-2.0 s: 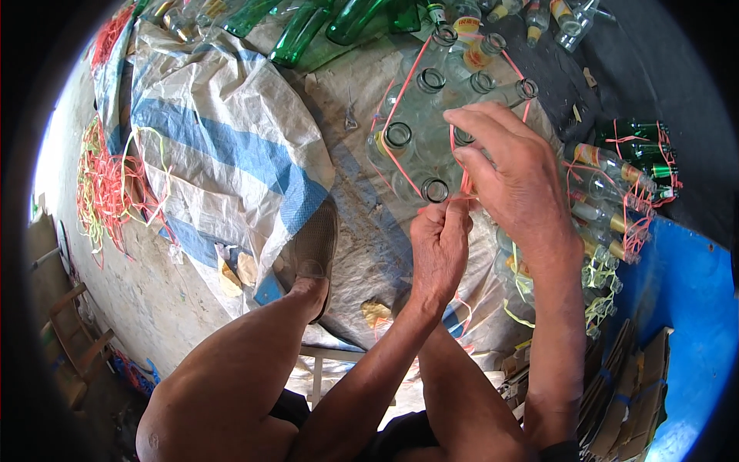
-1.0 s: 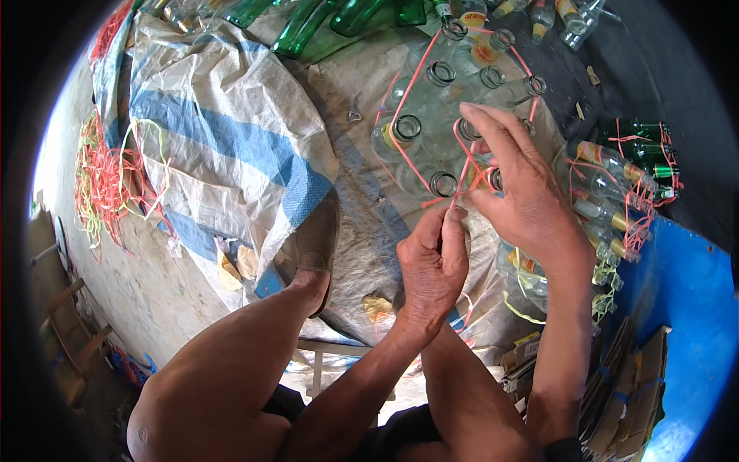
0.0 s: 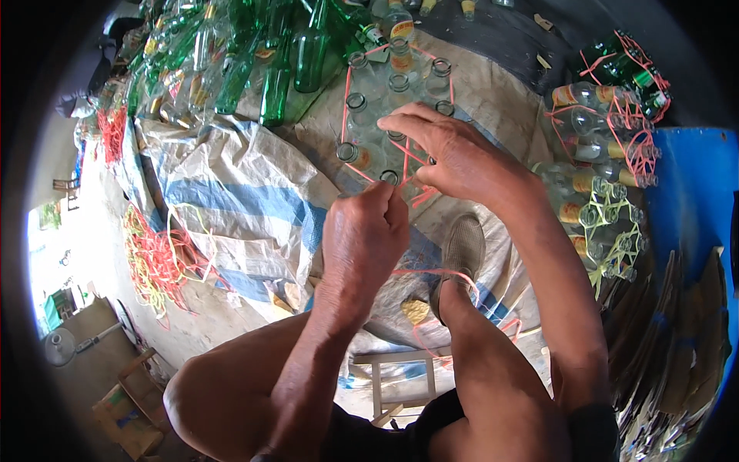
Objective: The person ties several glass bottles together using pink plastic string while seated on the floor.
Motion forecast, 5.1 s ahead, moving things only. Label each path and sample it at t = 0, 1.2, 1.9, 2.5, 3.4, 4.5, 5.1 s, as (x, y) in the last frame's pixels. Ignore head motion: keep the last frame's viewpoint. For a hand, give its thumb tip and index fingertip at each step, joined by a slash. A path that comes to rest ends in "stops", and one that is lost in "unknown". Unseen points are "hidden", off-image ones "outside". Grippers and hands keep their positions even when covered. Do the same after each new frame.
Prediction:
pink plastic string: (402, 191) (374, 178) (375, 185) (377, 187) (382, 189) (387, 178) (391, 169)
left hand: (399, 198)/(391, 211) (368, 172)/(364, 177) (369, 184)/(373, 176) (368, 189)/(371, 186) (376, 189)/(380, 193) (392, 171)/(396, 188) (390, 168)/(396, 189)
right hand: (424, 173)/(391, 128) (407, 175)/(384, 132) (418, 171)/(392, 129) (420, 172)/(392, 128) (398, 160)/(386, 153) (406, 166)/(395, 165) (417, 154)/(417, 148)

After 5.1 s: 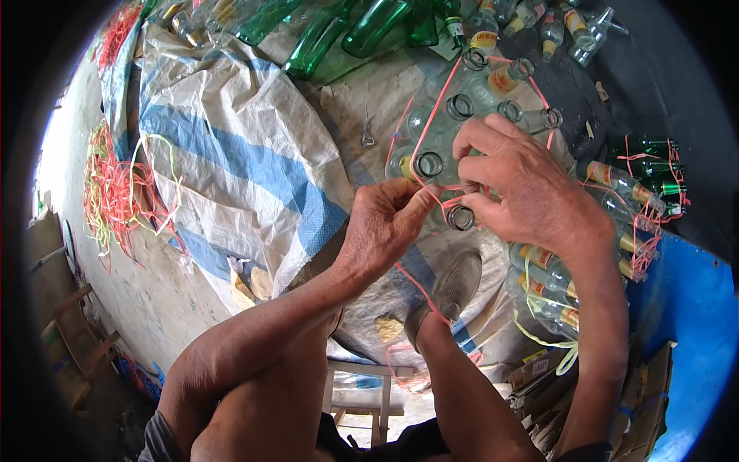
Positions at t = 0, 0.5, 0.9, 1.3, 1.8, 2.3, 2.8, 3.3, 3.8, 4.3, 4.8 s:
pink plastic string: (441, 192) (452, 192) (459, 194) (455, 191) (451, 194) (432, 195) (423, 189) (432, 181) (414, 179) (393, 187) (396, 177)
left hand: (439, 189)/(431, 212) (440, 193)/(432, 210) (442, 196)/(440, 208) (441, 196)/(439, 209) (437, 200)/(436, 210) (413, 198)/(410, 201) (403, 189)/(396, 193) (431, 144)/(425, 139) (421, 140)/(416, 133) (410, 144)/(406, 144) (397, 147)/(398, 152)
right hand: (482, 191)/(488, 187) (501, 187)/(514, 187) (522, 170)/(526, 168) (512, 158)/(522, 157) (503, 145)/(505, 141) (474, 207)/(496, 176) (440, 223)/(452, 204) (439, 224)/(451, 200) (441, 226)/(454, 206) (487, 238)/(501, 218) (498, 176)/(489, 156)

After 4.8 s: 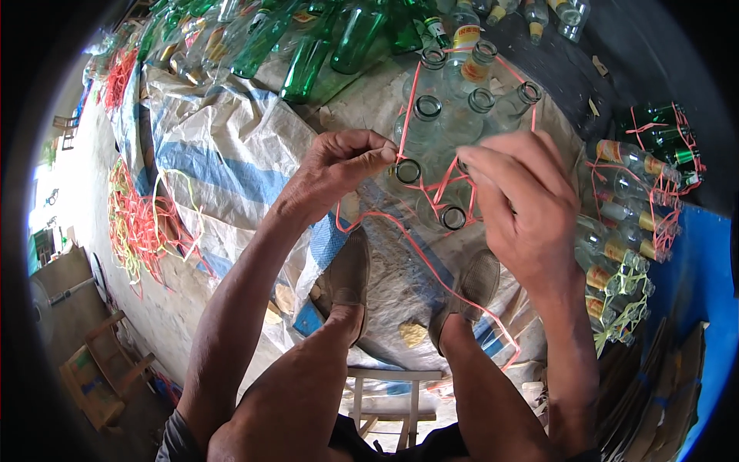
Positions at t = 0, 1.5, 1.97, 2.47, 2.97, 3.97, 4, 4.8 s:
pink plastic string: (395, 185) (434, 157) (442, 160) (442, 156) (436, 155) (413, 149) stops
left hand: (391, 156)/(395, 160) (443, 149)/(426, 158) (441, 149)/(427, 162) (434, 148)/(427, 160) (418, 142)/(425, 150) (407, 120)/(429, 93) (408, 120)/(430, 93) (401, 128)/(424, 104)
right hand: (487, 169)/(471, 151) (466, 162)/(480, 161) (498, 178)/(512, 181) (511, 157)/(518, 159) (507, 159)/(501, 149) (498, 225)/(507, 182) (498, 226)/(507, 183) (500, 209)/(516, 186)

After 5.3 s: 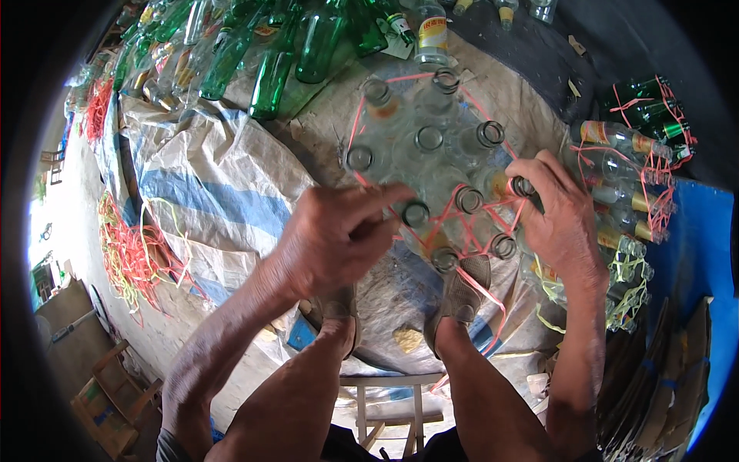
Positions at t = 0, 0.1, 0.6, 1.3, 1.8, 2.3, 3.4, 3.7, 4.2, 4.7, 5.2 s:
bundle of clear glass bottles: (439, 165) (436, 178) (423, 183) stops
pink plastic string: (421, 240) (433, 256) (420, 253) (407, 248) (399, 253) (427, 252) (384, 258) (374, 243) (383, 237) (390, 228) (394, 222)
left hand: (377, 225)/(402, 196) (391, 247)/(415, 216) (387, 251)/(404, 218) (390, 253)/(397, 218) (377, 259)/(380, 243) (412, 224)/(409, 224) (366, 229)/(369, 220) (362, 247)/(360, 239) (374, 243)/(375, 242) (383, 232)/(385, 230) (385, 222)/(386, 220)
right hand: (521, 199)/(514, 172) (526, 195)/(515, 168) (509, 228)/(516, 182) (437, 255)/(459, 196) (432, 252)/(456, 199) (430, 255)/(454, 201) (430, 258)/(451, 208) (438, 256)/(451, 205) (440, 259)/(455, 205) (446, 256)/(452, 207) (442, 222)/(398, 202)

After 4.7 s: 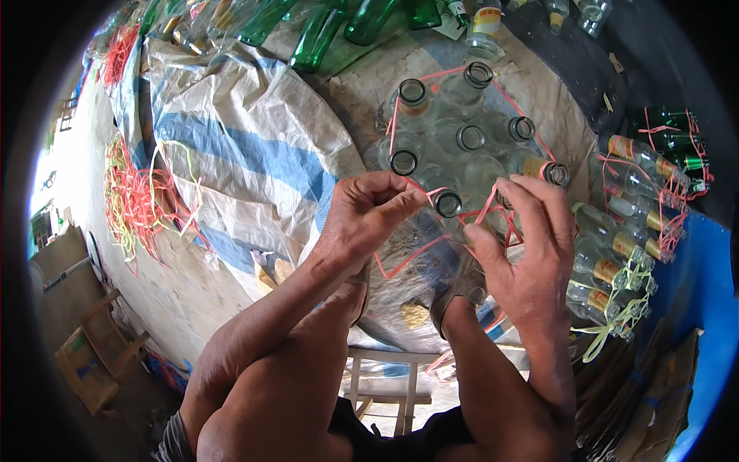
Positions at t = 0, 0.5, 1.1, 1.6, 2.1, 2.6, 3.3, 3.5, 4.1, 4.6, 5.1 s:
pink plastic string: (427, 196) (429, 191) (421, 182) (427, 187) (435, 185) (444, 178) (446, 174) (446, 171) (441, 173) (435, 175) (417, 180)
left hand: (421, 199)/(421, 198) (421, 190)/(421, 189) (427, 175)/(421, 191) (429, 173)/(419, 197) (436, 180)/(424, 200) (432, 182)/(424, 201) (434, 184)/(423, 203) (431, 186)/(423, 201) (432, 185)/(427, 200) (414, 185)/(412, 194) (399, 193)/(400, 190)
right hand: (482, 232)/(500, 184) (488, 197)/(448, 169) (485, 202)/(434, 173) (462, 195)/(445, 176) (469, 190)/(466, 187) (499, 170)/(501, 161) (508, 144)/(504, 135) (503, 138)/(501, 123) (493, 113)/(493, 105) (488, 114)/(488, 106) (443, 217)/(459, 185)

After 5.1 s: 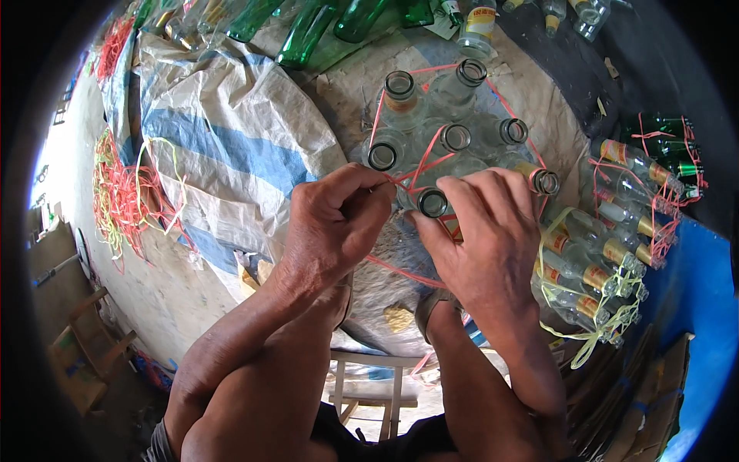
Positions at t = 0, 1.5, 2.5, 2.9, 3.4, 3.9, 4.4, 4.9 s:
bundle of clear glass bottles: (460, 157) (460, 157) (460, 157) (460, 157) (460, 157) (456, 168) (483, 180) (482, 179)
pink plastic string: (404, 181) (386, 188) (369, 181) (370, 176) (367, 172) (366, 177) (415, 235) (421, 238)
left hand: (384, 194)/(386, 191) (404, 122)/(392, 123) (371, 142)/(366, 132) (371, 139)/(374, 138) (368, 134)/(371, 140) (368, 140)/(369, 148) (406, 224)/(406, 232) (415, 239)/(416, 243)
right hand: (430, 221)/(448, 187) (428, 223)/(448, 192) (433, 224)/(450, 198) (465, 264)/(499, 239) (495, 266)/(528, 251) (500, 236)/(520, 220) (564, 209)/(565, 179) (573, 199)/(582, 177)

